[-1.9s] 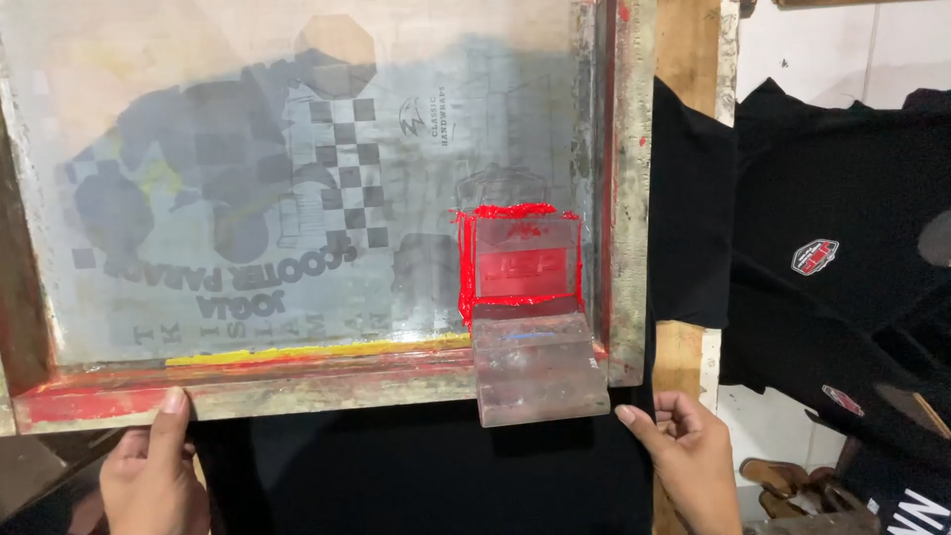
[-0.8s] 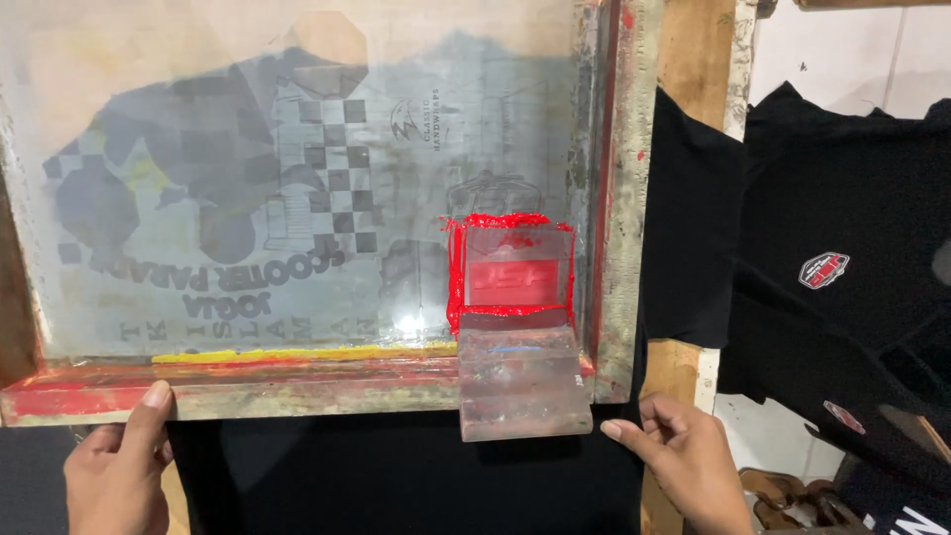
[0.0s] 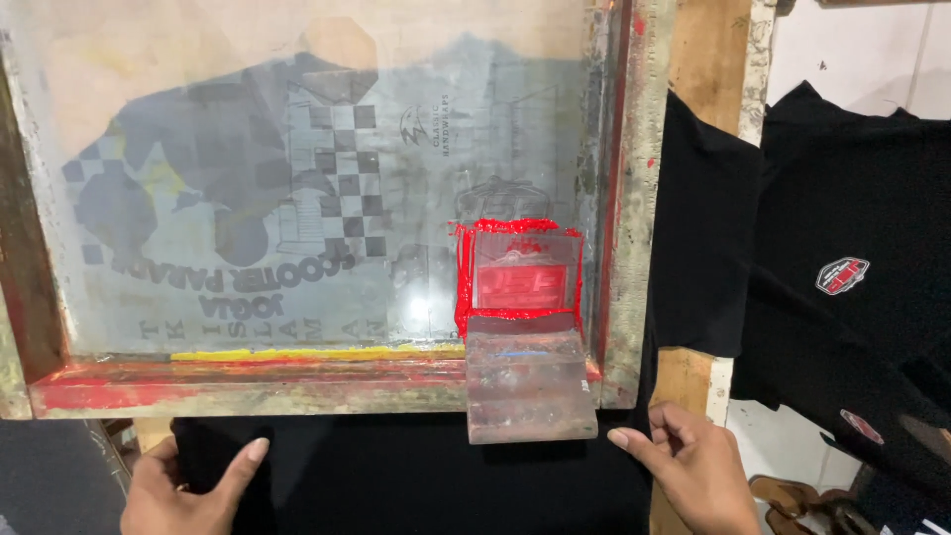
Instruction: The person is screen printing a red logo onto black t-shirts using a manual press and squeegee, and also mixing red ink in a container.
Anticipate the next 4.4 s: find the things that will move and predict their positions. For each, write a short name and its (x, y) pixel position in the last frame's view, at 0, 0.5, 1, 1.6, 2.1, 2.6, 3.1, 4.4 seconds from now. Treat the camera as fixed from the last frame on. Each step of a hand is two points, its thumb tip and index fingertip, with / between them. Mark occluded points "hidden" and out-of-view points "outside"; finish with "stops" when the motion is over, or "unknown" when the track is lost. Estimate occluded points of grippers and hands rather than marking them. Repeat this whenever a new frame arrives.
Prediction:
left hand: (259, 443)/(191, 451) (260, 440)/(184, 449) (255, 438)/(178, 456) (254, 440)/(171, 454) (257, 441)/(175, 451) (257, 434)/(195, 460) (254, 436)/(182, 454) (251, 434)/(175, 445)

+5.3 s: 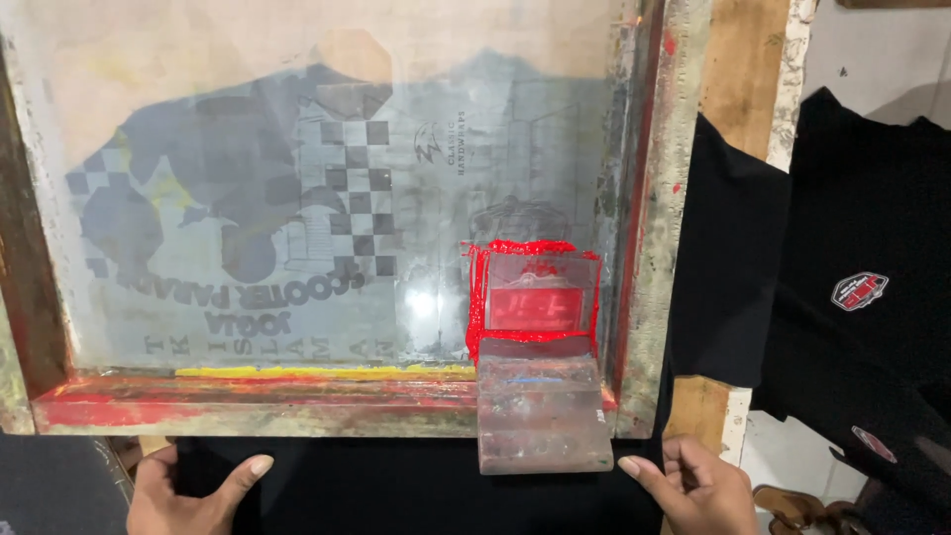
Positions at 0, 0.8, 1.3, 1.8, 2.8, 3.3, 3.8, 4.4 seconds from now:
right hand: (629, 461)/(670, 481) (627, 462)/(670, 484) (630, 462)/(677, 482) (634, 463)/(675, 485) (631, 461)/(681, 481) (628, 457)/(678, 487) (643, 398)/(669, 359) (644, 397)/(667, 363)

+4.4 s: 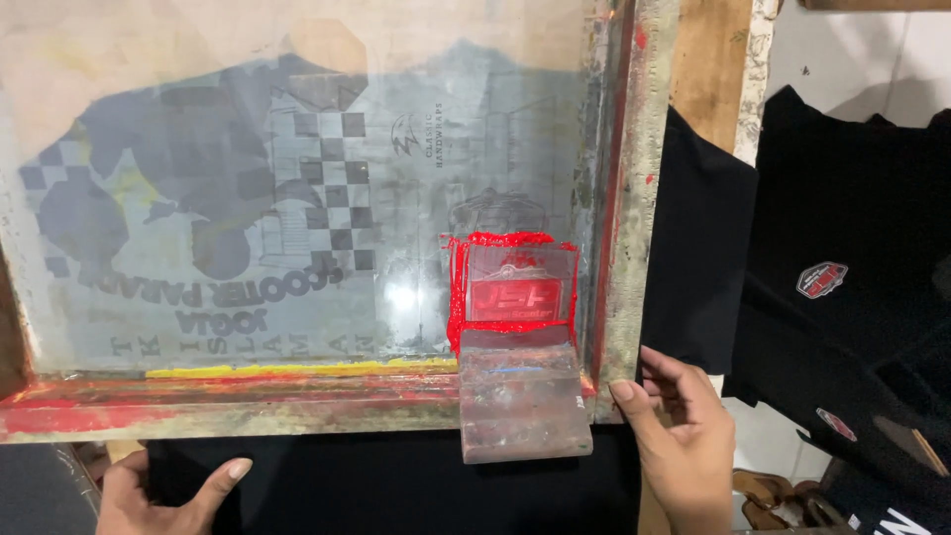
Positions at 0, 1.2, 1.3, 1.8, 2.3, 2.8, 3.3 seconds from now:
small squeegee: (523, 400) (523, 400) (523, 400) (540, 341) (539, 363) (538, 276) (521, 394)
left hand: (236, 457)/(145, 459) (244, 458)/(155, 461) (237, 451)/(118, 464) (398, 401)/(311, 316) (397, 400)/(312, 313) (398, 400)/(314, 312) (227, 405)/(122, 399)
right hand: (622, 381)/(643, 349) (630, 387)/(675, 341) (589, 440)/(665, 373) (549, 355)/(531, 328) (567, 394)/(541, 361) (543, 292)/(535, 272) (544, 403)/(524, 387)

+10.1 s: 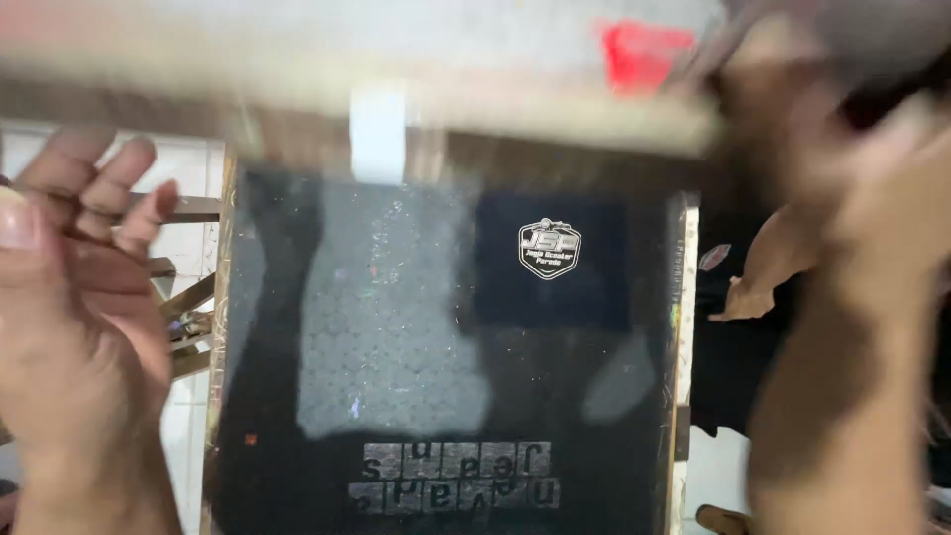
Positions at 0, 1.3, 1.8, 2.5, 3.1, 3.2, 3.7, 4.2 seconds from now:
wooden screen printing frame: (371, 67) (394, 146) (386, 151) (376, 155) stops
left hand: (27, 214)/(58, 185) (243, 265)/(257, 318) (232, 269)/(246, 309) (212, 278)/(220, 310) (211, 280)/(219, 312) (210, 280)/(221, 313) (221, 277)/(230, 316) (217, 279)/(223, 305)
right hand: (702, 71)/(767, 92) (594, 459)/(642, 410) (591, 457)/(641, 406) (593, 458)/(640, 407) (599, 458)/(645, 408) (599, 459)/(646, 408) (602, 460)/(650, 407) (602, 471)/(650, 416)

